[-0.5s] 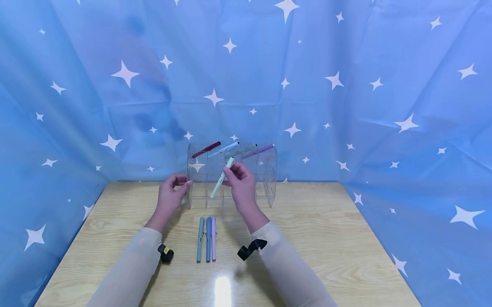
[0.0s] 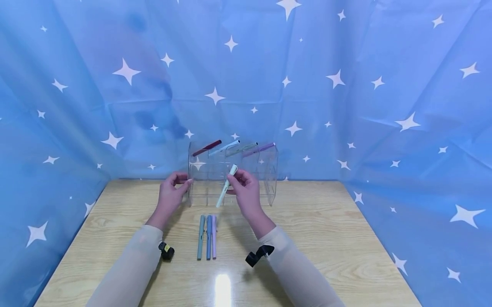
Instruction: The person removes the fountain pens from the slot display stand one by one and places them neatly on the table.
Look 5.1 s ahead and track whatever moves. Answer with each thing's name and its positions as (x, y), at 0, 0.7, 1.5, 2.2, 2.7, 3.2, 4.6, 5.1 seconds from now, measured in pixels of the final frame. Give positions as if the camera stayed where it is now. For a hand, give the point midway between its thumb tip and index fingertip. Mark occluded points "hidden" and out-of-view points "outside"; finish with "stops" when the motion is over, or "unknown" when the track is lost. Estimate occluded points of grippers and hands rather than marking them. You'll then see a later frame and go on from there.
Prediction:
pale mint fountain pen: (227, 186) (226, 207) (223, 222) (222, 231) (221, 235) stops
right hand: (234, 175) (231, 194) (228, 210) (226, 221) (224, 222) (224, 221) (239, 207) (263, 186)

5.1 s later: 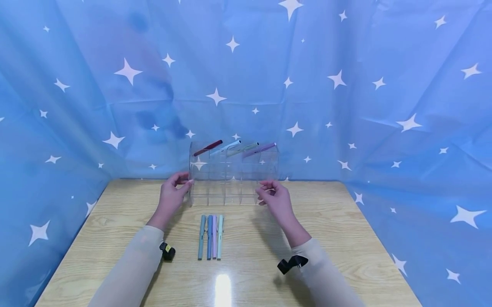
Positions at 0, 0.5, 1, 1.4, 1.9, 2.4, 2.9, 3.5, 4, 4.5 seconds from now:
purple fountain pen: (259, 151) (259, 151) (259, 151) (259, 151) (260, 151) (263, 148) (275, 146) (271, 156) (266, 165) (259, 176)
right hand: (264, 186) (282, 158) (277, 150) (273, 147) (268, 147) (271, 142) (288, 139) (282, 146) (275, 157) (266, 170)

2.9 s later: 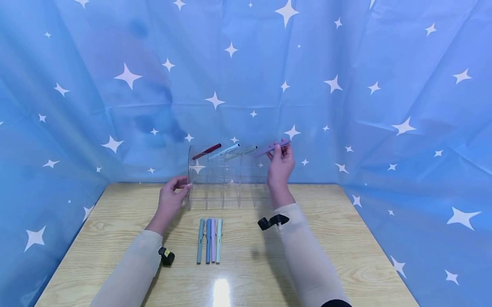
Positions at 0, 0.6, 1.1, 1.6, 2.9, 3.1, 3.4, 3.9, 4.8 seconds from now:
purple fountain pen: (273, 149) (269, 159) (265, 168) (258, 178) (244, 212) (240, 218) (237, 225) (230, 235) (224, 239)
right hand: (286, 142) (280, 149) (273, 160) (265, 172) (250, 204) (246, 211) (242, 218) (235, 228) (231, 233)

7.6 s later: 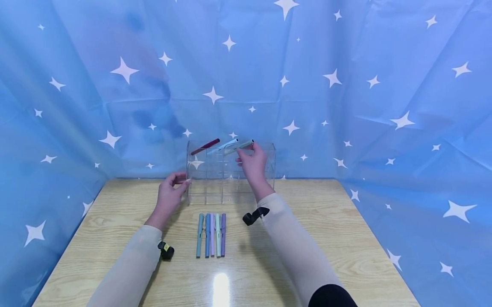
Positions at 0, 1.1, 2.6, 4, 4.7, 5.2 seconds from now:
gray-green fountain pen: (239, 147) (251, 141) (259, 155) (250, 188) (238, 210) (233, 223)
right hand: (245, 147) (260, 139) (263, 150) (254, 181) (242, 204) (236, 217)

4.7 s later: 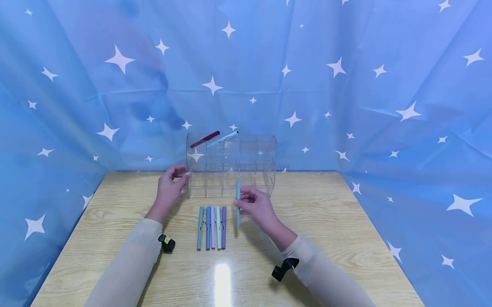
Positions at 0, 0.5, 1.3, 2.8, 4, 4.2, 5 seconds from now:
gray-green fountain pen: (238, 204) (234, 217) (233, 226) (229, 226) stops
right hand: (242, 198) (237, 211) (234, 219) (232, 217) (246, 190) (248, 173) (240, 137)

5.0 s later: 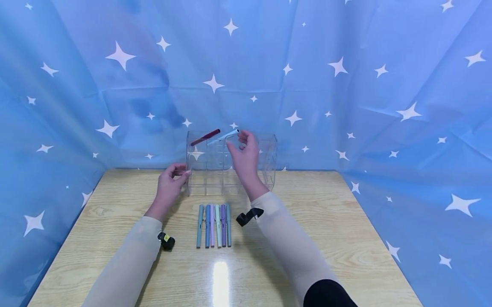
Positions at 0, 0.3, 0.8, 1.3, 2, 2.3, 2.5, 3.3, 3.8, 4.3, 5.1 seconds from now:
light blue fountain pen: (223, 137) (223, 137) (223, 137) (224, 137) (239, 129) (241, 130) (243, 130) (245, 142) (244, 153) (240, 166) (238, 178)
right hand: (240, 136) (238, 132) (234, 131) (234, 130) (256, 121) (257, 122) (258, 122) (260, 128) (256, 140) (249, 152) (243, 170)

